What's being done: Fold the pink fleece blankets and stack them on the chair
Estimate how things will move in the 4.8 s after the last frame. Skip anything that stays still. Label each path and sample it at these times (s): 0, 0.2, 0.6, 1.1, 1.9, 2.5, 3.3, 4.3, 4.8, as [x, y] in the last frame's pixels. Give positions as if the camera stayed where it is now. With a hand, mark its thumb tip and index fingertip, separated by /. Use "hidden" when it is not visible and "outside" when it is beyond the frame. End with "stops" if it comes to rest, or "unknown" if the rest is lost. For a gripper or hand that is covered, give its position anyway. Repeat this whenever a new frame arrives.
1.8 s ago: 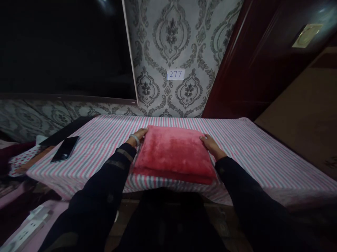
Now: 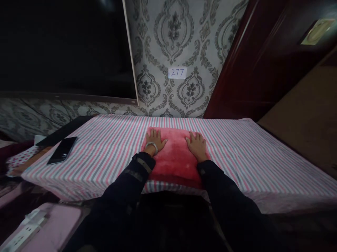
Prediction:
left hand: [166, 139]/[159, 131] [168, 142]/[164, 135] [176, 185]/[180, 168] [178, 183]/[179, 168] [159, 171]/[160, 159] [157, 168]/[159, 157] [199, 145]/[203, 140] [181, 136]/[185, 135] [170, 132]/[171, 131]
right hand: [187, 138]/[191, 132] [187, 137]/[188, 132] [169, 152]/[163, 143] [170, 137]/[168, 131] [148, 135]/[146, 131] [162, 138]/[164, 128] [182, 160]/[181, 148] [172, 165]/[164, 154] [168, 170]/[160, 159]

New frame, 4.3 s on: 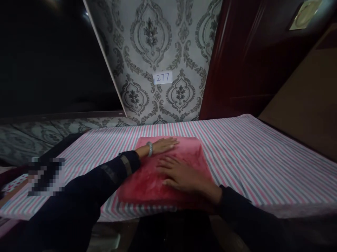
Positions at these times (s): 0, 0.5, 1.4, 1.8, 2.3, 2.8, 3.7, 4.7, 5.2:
left hand: [173, 146]/[178, 144] [163, 142]/[165, 139] [146, 189]/[148, 176] [147, 190]/[148, 178] [145, 188]/[147, 176] [146, 187]/[147, 175] [192, 201]/[197, 183] [179, 209]/[178, 186] [179, 210]/[179, 188]
right hand: [162, 185]/[154, 171] [159, 191]/[150, 177] [134, 159]/[135, 147] [136, 146]/[136, 145] [138, 138]/[139, 131] [168, 183]/[164, 168] [183, 154]/[179, 144] [166, 180]/[157, 172] [178, 156]/[176, 146]

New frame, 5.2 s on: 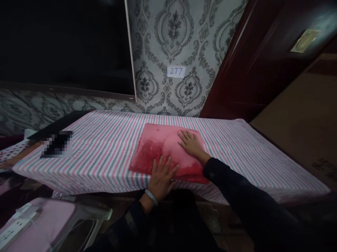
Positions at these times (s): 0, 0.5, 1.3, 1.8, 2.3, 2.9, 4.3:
left hand: [177, 183]/[179, 166] [153, 170]/[152, 158] [151, 172]/[152, 160] [172, 163]/[174, 151] [169, 167]/[170, 153] [150, 163]/[153, 151] [176, 134]/[175, 128]
right hand: [179, 142]/[178, 134] [147, 157]/[140, 148] [156, 135]/[157, 127] [178, 163]/[177, 151] [179, 165]/[179, 152] [195, 173]/[194, 158] [170, 181]/[166, 165]

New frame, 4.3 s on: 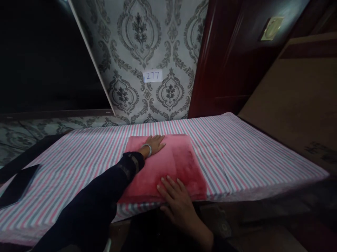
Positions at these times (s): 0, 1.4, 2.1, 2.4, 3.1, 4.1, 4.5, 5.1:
left hand: [164, 144]/[164, 137] [180, 154]/[179, 143] [138, 195]/[138, 180] [138, 197]/[139, 183] [139, 196]/[139, 182] [153, 193]/[148, 174] [132, 199]/[128, 180] [118, 198]/[129, 178]
right hand: [164, 204]/[156, 186] [182, 191]/[174, 178] [130, 173]/[126, 159] [124, 160]/[122, 151] [122, 146]/[121, 139] [153, 190]/[149, 175] [192, 191]/[190, 174] [202, 192]/[193, 174]

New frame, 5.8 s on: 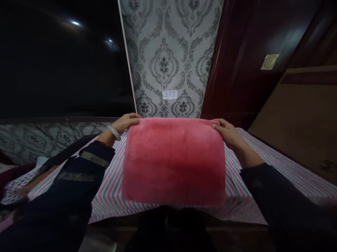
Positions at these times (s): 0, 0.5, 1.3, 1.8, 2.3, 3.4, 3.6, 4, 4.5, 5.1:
left hand: [140, 123]/[140, 120] [156, 139]/[153, 142] [149, 152]/[149, 154] [151, 161]/[148, 160] [147, 164]/[145, 163] [162, 144]/[160, 144] [160, 142]/[159, 143] [151, 141]/[151, 141] [179, 185]/[179, 169] [176, 185]/[179, 170]

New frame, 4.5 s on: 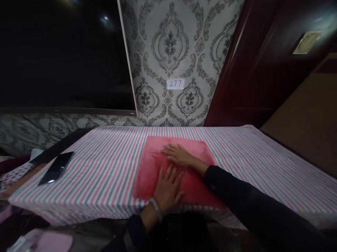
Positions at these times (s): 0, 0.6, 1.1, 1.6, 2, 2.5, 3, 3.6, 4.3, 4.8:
left hand: [185, 193]/[185, 174] [181, 192]/[184, 175] [194, 192]/[195, 176] [205, 205]/[210, 184] [213, 211]/[212, 185] [160, 185]/[158, 170] [159, 187]/[159, 171] [160, 186]/[158, 169] [157, 176]/[158, 164] [167, 170]/[168, 158]
right hand: [168, 157]/[161, 150] [167, 144]/[165, 139] [185, 157]/[180, 149] [188, 146]/[185, 141] [194, 141]/[192, 136] [145, 165]/[141, 156] [144, 147]/[143, 144] [144, 145]/[142, 139] [180, 169]/[179, 157] [173, 172]/[171, 160]

